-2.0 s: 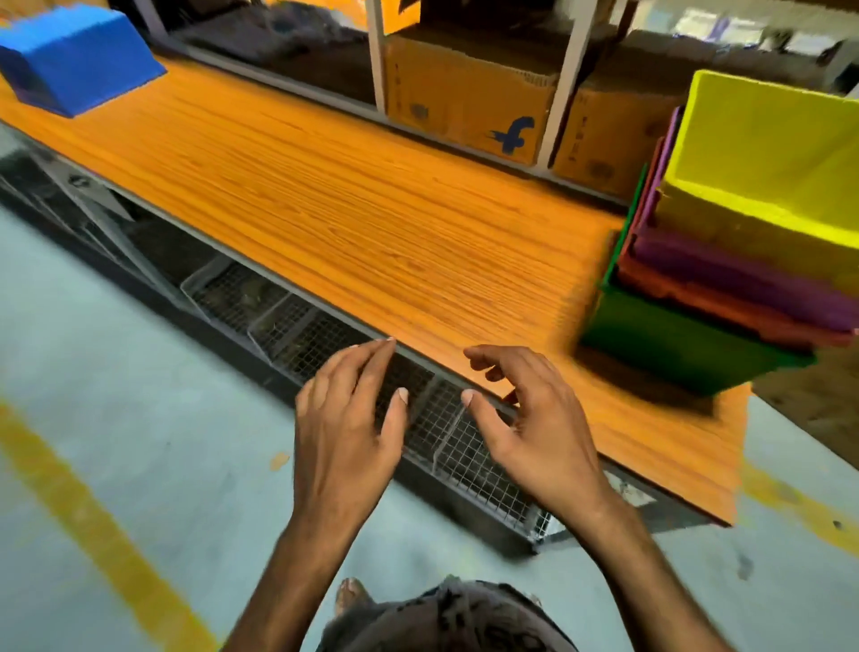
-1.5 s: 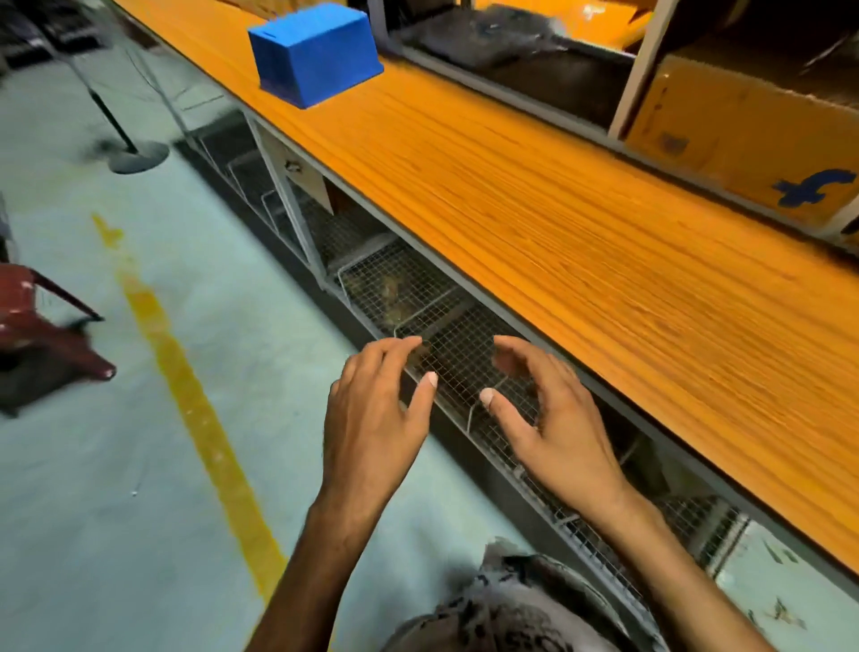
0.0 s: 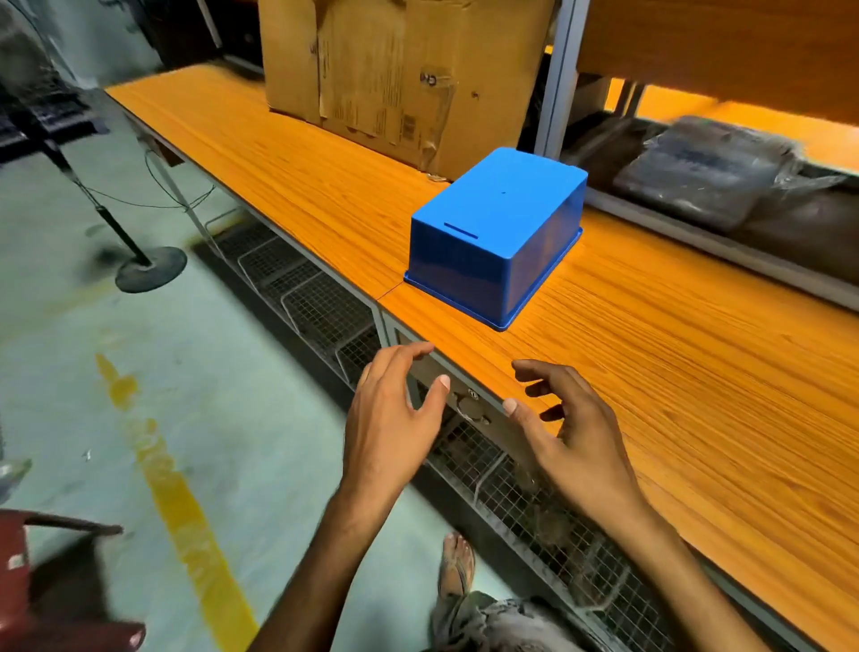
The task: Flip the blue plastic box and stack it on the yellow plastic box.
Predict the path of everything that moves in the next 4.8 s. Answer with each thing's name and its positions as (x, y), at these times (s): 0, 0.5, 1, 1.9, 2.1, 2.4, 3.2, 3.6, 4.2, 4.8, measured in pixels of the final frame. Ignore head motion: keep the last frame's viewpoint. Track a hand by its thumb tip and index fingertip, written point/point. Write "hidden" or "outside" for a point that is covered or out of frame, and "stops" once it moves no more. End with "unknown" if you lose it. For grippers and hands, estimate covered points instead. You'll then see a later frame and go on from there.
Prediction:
blue plastic box: (497, 237) (497, 237) (500, 203) (538, 198) (542, 194) (514, 215) (519, 262) (550, 310) outside outside
left hand: (442, 370)/(432, 337) (424, 271)/(402, 236) (419, 200)/(418, 177) (428, 154)/(441, 99) (433, 129)/(448, 83) (446, 142)/(456, 135) (457, 152)/(465, 169) (484, 201)/(505, 200) (624, 522)/(691, 513) outside
right hand: (509, 394)/(513, 358) (490, 290)/(522, 264) (469, 247)/(529, 191) (619, 127)/(631, 117) (563, 193)/(577, 171) (530, 176)/(548, 156) (555, 173)/(579, 191) (565, 322)/(609, 305) outside unknown

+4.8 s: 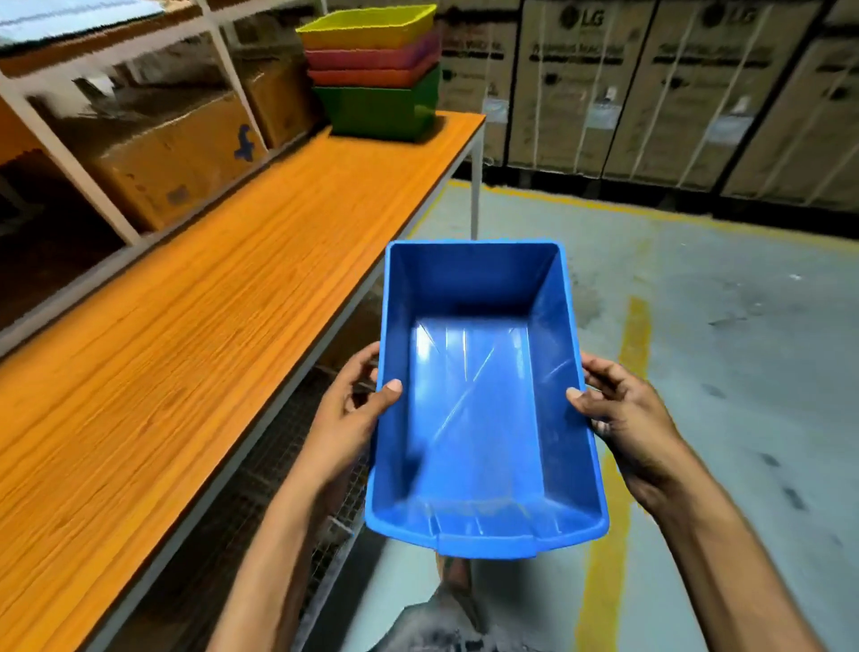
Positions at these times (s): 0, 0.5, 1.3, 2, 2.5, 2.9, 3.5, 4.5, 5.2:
blue plastic box: (483, 401) (555, 290) (626, 161) (585, 80) (562, 24) outside outside outside outside
left hand: (408, 374)/(396, 339) (493, 268)/(497, 243) (568, 163)/(573, 144) (542, 87)/(541, 64) (528, 33)/(523, 11) outside outside outside outside
right hand: (572, 392)/(568, 358) (627, 302)/(628, 276) (676, 161)/(673, 149) (617, 83)/(625, 67) (585, 22)/(588, 1) outside outside outside outside

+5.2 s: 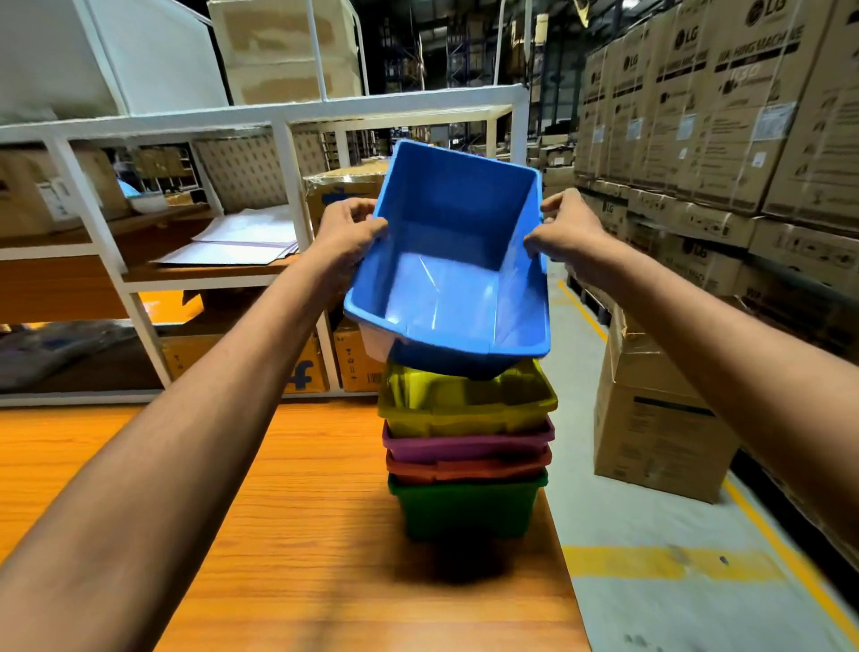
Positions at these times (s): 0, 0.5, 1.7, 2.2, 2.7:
blue plastic box: (454, 259) (472, 257) (471, 186) (462, 300) (463, 315)
left hand: (385, 233)/(393, 217) (430, 189)/(433, 171) (388, 209)/(377, 179) (377, 255)/(385, 270) (391, 274)/(388, 281)
right hand: (531, 246)/(534, 217) (514, 182)/(494, 122) (558, 183)/(563, 164) (517, 248)/(525, 228) (523, 271)/(516, 264)

